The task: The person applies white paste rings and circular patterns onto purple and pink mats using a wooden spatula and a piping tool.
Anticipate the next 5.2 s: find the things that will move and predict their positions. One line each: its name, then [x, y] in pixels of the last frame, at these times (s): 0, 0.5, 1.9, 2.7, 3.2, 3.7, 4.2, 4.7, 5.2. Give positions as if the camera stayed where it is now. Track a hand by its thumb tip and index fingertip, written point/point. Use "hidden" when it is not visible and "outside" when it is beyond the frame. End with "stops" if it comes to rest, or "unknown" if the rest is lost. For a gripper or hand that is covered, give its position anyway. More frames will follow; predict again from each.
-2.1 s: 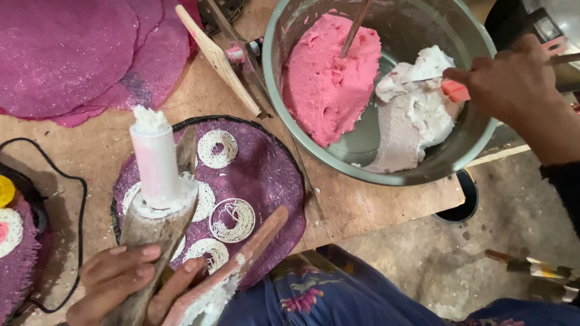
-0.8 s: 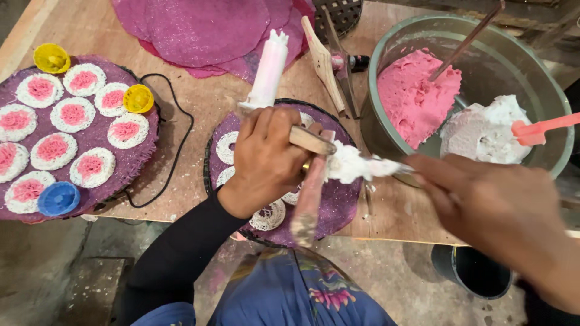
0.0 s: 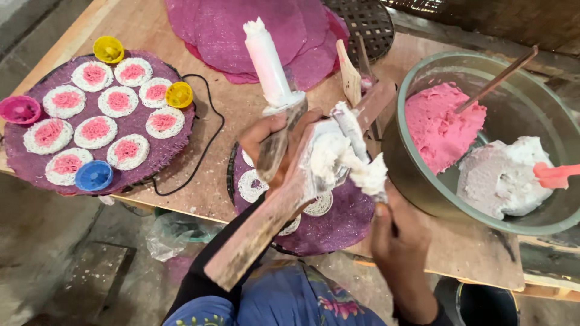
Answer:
wooden press handle with white plunger: [283, 109] [290, 101] [414, 192] [396, 165] [406, 165] [372, 160] [351, 178] [331, 176] [373, 177]
wooden press handle with brass barrel: [313, 163] [320, 153] [309, 198] [351, 179] [367, 174] [339, 178] [325, 185] [309, 189] [333, 186]
wooden-handled spatula knife: [379, 195] [387, 198] [496, 194] stops
left hand: [323, 127]/[287, 123] [319, 107]/[278, 105] [329, 215]/[323, 180] [316, 193]/[334, 157] [252, 155]/[232, 129] [269, 110]/[303, 118] [271, 118]/[288, 134] [247, 124]/[267, 136] [284, 135]/[296, 133]
right hand: [383, 206]/[385, 190] [382, 217]/[382, 206] [399, 210]/[394, 183] [431, 217]/[386, 214] [421, 217]/[376, 205] [426, 206]/[395, 215] [391, 215]/[382, 215] [364, 212]/[365, 219] [396, 215]/[387, 221]

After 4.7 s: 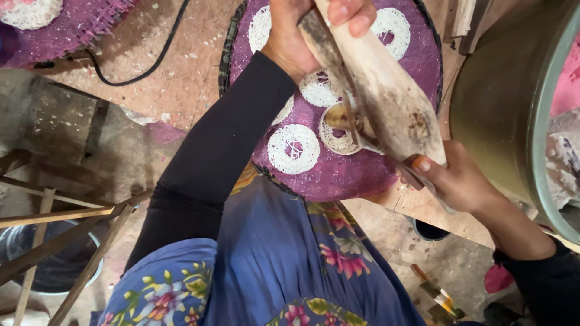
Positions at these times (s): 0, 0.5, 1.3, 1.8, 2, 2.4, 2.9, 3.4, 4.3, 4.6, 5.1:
wooden press handle with white plunger: [399, 104] [455, 118] [312, 40] [298, 35] [292, 33] [324, 68] [502, 58] [517, 5] [397, 78] [317, 78] [273, 93]
wooden press handle with brass barrel: [358, 113] [401, 124] [277, 89] [259, 89] [255, 86] [282, 112] [437, 54] [468, 9] [335, 108] [281, 117] [247, 117]
thin white ring mold: [343, 129] [343, 129] [336, 124] [358, 152] [348, 172] [238, 115] stops
round tray with purple mat and white paste rings: [331, 92] [331, 92] [331, 92] [331, 92] [331, 92] [331, 92] [331, 92] [330, 83] [298, 72] stops
left hand: outside/[321, 8] [367, 23]/[381, 17] [317, 90]/[297, 43] [297, 87]/[280, 52] [292, 82]/[274, 49] [320, 117]/[301, 94] [236, 133]/[205, 112] [268, 159]/[266, 155] outside outside outside/[118, 28]
right hand: [417, 159]/[405, 159] [472, 188]/[438, 174] [333, 148]/[335, 100] [346, 175]/[365, 125] [332, 193]/[372, 138] [413, 150]/[444, 118] [421, 138]/[417, 92] [446, 73]/[440, 54] [400, 191]/[368, 160] [390, 135]/[351, 138] [338, 127]/[339, 134]

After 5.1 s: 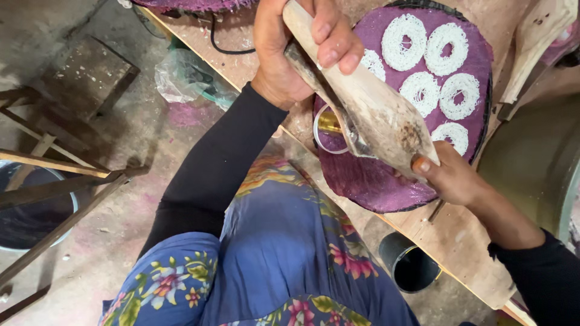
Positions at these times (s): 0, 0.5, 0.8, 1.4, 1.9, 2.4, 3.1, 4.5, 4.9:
wooden press handle with white plunger: [387, 118] [396, 120] [386, 106] [388, 113] [402, 80] [357, 65] [351, 56] [525, 199] outside
wooden press handle with brass barrel: [352, 131] [364, 136] [348, 112] [352, 117] [362, 115] [319, 103] [318, 95] [450, 191] [441, 215]
thin white ring mold: [335, 129] [335, 129] [335, 129] [335, 129] [335, 129] [332, 125] [338, 123] hidden [419, 146]
left hand: outside/[301, 27] outside/[312, 43] outside/[304, 27] outside/[315, 28] [390, 110]/[395, 61] [360, 98]/[357, 58] [358, 98]/[352, 59] [465, 175]/[494, 166] [402, 193]/[431, 174]
right hand: [423, 162]/[400, 168] [429, 159]/[428, 176] [407, 150]/[418, 152] [407, 153]/[417, 156] [446, 132]/[421, 151] [337, 125]/[336, 115] [327, 143]/[334, 94] outside outside

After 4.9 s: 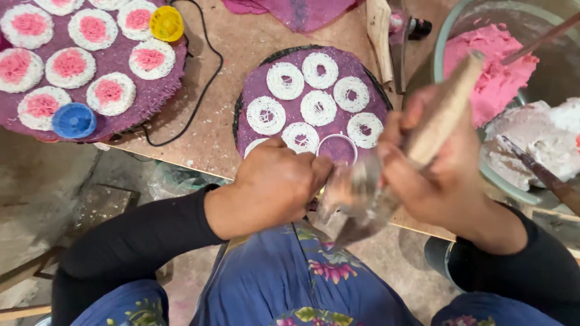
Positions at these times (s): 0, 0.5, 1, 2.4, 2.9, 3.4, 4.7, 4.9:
wooden press handle with white plunger: [417, 149] [508, 186] [508, 155] [291, 80] [321, 87] [306, 82] [313, 84] [314, 84]
wooden press handle with brass barrel: [340, 199] [294, 193] [293, 196] [265, 177] [316, 177] [296, 169] stops
thin wooden stick: [397, 180] [397, 180] [397, 180] [397, 180] [432, 174] hidden [392, 242] [395, 252]
left hand: [302, 196]/[313, 172] [307, 198]/[325, 167] [313, 186]/[327, 158] [286, 134]/[274, 122] [346, 144]/[337, 133] [331, 137]/[325, 124] [328, 143]/[319, 118] [327, 148]/[323, 118]
right hand: [388, 143]/[414, 116] [572, 175]/[575, 174] [576, 155]/[558, 155] [438, 196]/[439, 197] [445, 182]/[443, 180] [531, 264]/[521, 255] [353, 210]/[354, 192] [347, 213]/[349, 192]

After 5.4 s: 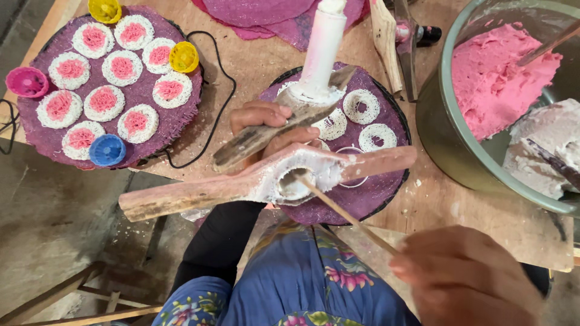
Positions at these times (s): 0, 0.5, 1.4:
wooden press handle with white plunger: [306, 100] [331, 96] [318, 97]
wooden press handle with brass barrel: [295, 178] [214, 103] [217, 109]
thin wooden stick: [362, 228] [336, 201] [388, 199]
left hand: [325, 146]/[313, 131] [233, 110]/[224, 65] [229, 119]/[219, 74]
right hand: [420, 272]/[418, 256] [324, 197]/[314, 184] [369, 196]/[366, 193]

